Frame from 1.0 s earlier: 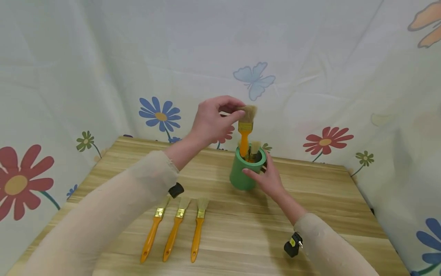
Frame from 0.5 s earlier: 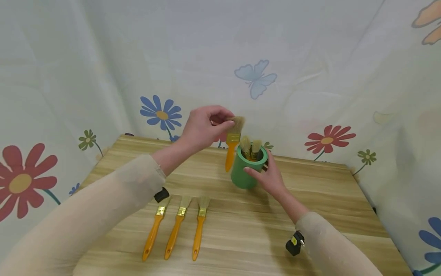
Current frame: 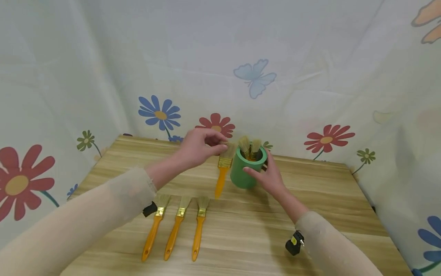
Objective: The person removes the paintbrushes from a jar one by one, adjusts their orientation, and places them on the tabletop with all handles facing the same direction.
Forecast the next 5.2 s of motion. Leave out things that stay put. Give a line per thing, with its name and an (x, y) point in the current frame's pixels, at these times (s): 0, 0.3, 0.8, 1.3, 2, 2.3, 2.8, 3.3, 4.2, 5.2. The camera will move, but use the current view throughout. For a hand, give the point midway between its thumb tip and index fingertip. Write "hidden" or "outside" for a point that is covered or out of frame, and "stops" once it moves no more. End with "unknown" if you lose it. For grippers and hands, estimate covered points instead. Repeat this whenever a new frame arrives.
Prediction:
wide paintbrush with orange handle: (223, 170) (221, 188) (219, 214) (218, 222) (217, 217) (219, 222) (223, 224) (224, 224) (222, 229) (222, 229)
left hand: (223, 146) (220, 160) (219, 182) (219, 189) (216, 187) (218, 191) (221, 194) (222, 194) (219, 185) (228, 143)

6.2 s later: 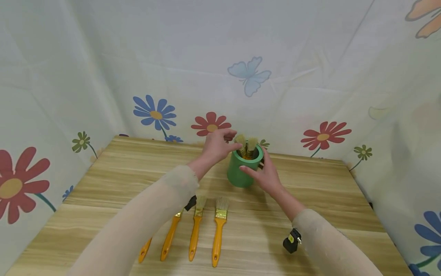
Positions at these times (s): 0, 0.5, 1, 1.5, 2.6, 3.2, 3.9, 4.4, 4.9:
wide paintbrush with orange handle: (242, 150) (242, 150) (243, 150) (243, 149) (242, 140) (237, 134) (224, 148) (226, 174) (232, 199)
left hand: (235, 139) (235, 139) (237, 139) (237, 138) (238, 120) (229, 114) (212, 124) (217, 148) (226, 169)

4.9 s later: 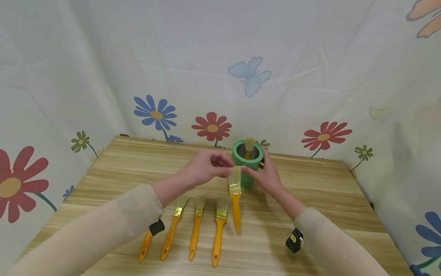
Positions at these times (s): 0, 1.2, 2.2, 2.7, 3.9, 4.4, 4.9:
wide paintbrush with orange handle: (235, 199) (241, 229) (243, 233) stops
left hand: (228, 168) (238, 194) (239, 199) (238, 198) (224, 183) (220, 174) (219, 161)

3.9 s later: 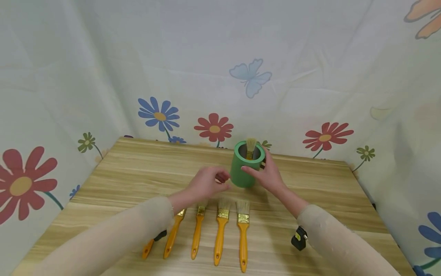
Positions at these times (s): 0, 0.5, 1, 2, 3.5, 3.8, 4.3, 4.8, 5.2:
narrow paintbrush with orange handle: (249, 153) (249, 153) (249, 153) (249, 153) (245, 152) (244, 153) (245, 153) (250, 152) (261, 140)
left hand: (226, 182) (222, 174) (221, 161) (238, 153) (242, 153) stops
right hand: (246, 155) (246, 155) (250, 156) (254, 142) (243, 141) (240, 141) (240, 143) (249, 138) (269, 120)

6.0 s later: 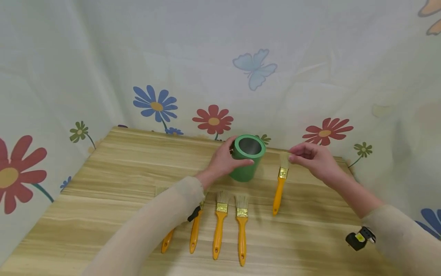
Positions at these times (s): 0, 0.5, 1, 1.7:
narrow paintbrush with orange handle: (280, 185) (269, 207) (266, 218) (266, 226)
right hand: (283, 156) (268, 177) (262, 188) (261, 195)

